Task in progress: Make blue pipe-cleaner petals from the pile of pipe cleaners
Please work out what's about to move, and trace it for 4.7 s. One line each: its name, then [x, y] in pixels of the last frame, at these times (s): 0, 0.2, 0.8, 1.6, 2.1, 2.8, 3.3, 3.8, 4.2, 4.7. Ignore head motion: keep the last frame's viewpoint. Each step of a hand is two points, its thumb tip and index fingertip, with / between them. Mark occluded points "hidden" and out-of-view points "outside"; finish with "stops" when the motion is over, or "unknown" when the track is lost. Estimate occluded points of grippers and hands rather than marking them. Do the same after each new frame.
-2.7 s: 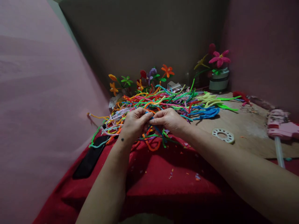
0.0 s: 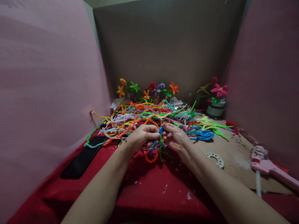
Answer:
blue pipe cleaner: [161, 131] [160, 131] [160, 130] [161, 132] [162, 125] [162, 125] [160, 124] [161, 126] [160, 126] [159, 127]
left hand: [161, 135]/[159, 137] [162, 134]/[159, 136] [162, 134]/[159, 137] [162, 133]/[158, 137] [162, 132]/[161, 133] [154, 122]/[153, 124] [160, 127]/[159, 130] [162, 129]/[160, 134] [162, 128]/[160, 134] [160, 130]/[157, 129]

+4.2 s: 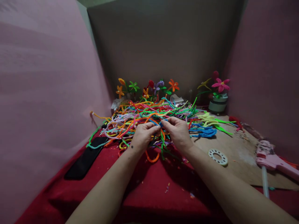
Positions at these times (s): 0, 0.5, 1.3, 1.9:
right hand: [161, 121]/[162, 126] [159, 126]/[158, 126] stops

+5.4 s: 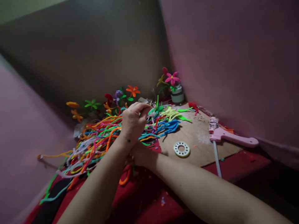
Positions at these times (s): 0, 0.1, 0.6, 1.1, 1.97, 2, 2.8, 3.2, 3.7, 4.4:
blue pipe cleaner: hidden hidden hidden hidden [111, 145] [112, 149] [100, 201] [88, 147] [93, 144] [84, 163]
left hand: [150, 108]/[152, 108] [137, 111]/[140, 110] [95, 137]/[98, 134] [102, 140]/[102, 138] [105, 151]/[108, 150] [110, 154]/[113, 153] [104, 140]/[109, 137] [67, 140]/[73, 141] [87, 137]/[91, 137] [61, 145]/[60, 145]
right hand: [122, 136]/[118, 139] [124, 136]/[124, 144] [130, 131]/[129, 137] [122, 142]/[124, 147] [111, 147]/[112, 153] [111, 146]/[113, 151] outside [106, 163]/[103, 169] [112, 156]/[112, 160] [108, 172]/[108, 181]

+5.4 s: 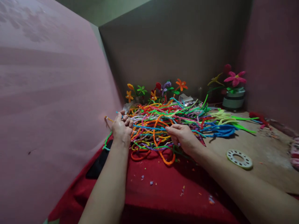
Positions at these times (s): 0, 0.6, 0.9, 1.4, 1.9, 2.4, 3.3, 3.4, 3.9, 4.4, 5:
blue pipe cleaner: [147, 128] [158, 126] [160, 126] [159, 125] [163, 129] [164, 120] [166, 126] [165, 126] [163, 126] [163, 127] [161, 130]
left hand: [115, 111]/[124, 112] [136, 114]/[136, 112] [137, 111]/[138, 109] [135, 113]/[133, 111] [151, 112]/[154, 114] [145, 110]/[149, 113] [165, 118]/[165, 119] [166, 120]/[166, 122] [165, 118]/[161, 123] [164, 118]/[158, 126] [161, 116]/[157, 120]
right hand: [166, 128]/[170, 134] [185, 111]/[189, 122] [183, 115]/[183, 116] [182, 115]/[182, 115] [189, 110]/[190, 111] [173, 123]/[173, 114] [166, 126]/[166, 129] [165, 128]/[164, 132] [163, 131]/[163, 138] [163, 134]/[165, 140] [160, 139]/[163, 143]

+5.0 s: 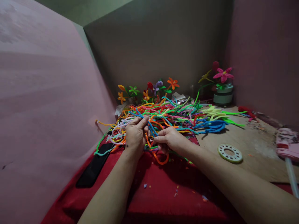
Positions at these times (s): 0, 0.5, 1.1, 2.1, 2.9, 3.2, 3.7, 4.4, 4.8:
blue pipe cleaner: [152, 131] [152, 131] [155, 131] [166, 135] [165, 138] [164, 139] [161, 156] [160, 154] [161, 152]
red-handled scissors: [138, 157] [138, 157] [138, 157] [138, 157] [138, 157] [138, 157] [138, 156] [138, 154] [126, 159]
left hand: [151, 117]/[148, 121] [148, 117]/[148, 118] [149, 119]/[151, 123] [158, 125]/[158, 130] [156, 127]/[155, 129] [136, 156]/[139, 158] [136, 150]/[139, 152] [133, 155]/[134, 159] [129, 156]/[128, 161]
right hand: [152, 140]/[155, 144] [153, 141]/[154, 145] [153, 134]/[152, 135] [158, 128]/[161, 131] [159, 129]/[160, 130] [160, 128]/[162, 128] [154, 141]/[156, 141] [154, 141]/[159, 141] [155, 138]/[159, 139]

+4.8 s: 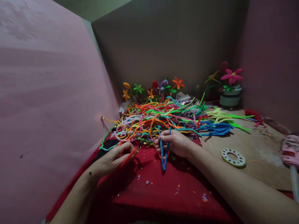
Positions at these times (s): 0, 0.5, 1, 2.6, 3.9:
blue pipe cleaner: [164, 151] [165, 147] [166, 147] [167, 143] [156, 124]
red-handled scissors: [130, 156] [144, 153] [146, 150] [140, 149] hidden
left hand: [133, 154]/[131, 158] [142, 148]/[147, 138] [139, 147]/[144, 138] [141, 145]/[141, 146] [143, 116]/[142, 115]
right hand: [159, 138]/[162, 138] [162, 134]/[161, 134] [160, 135]/[162, 134] [163, 130]/[165, 130] [161, 131]/[159, 135]

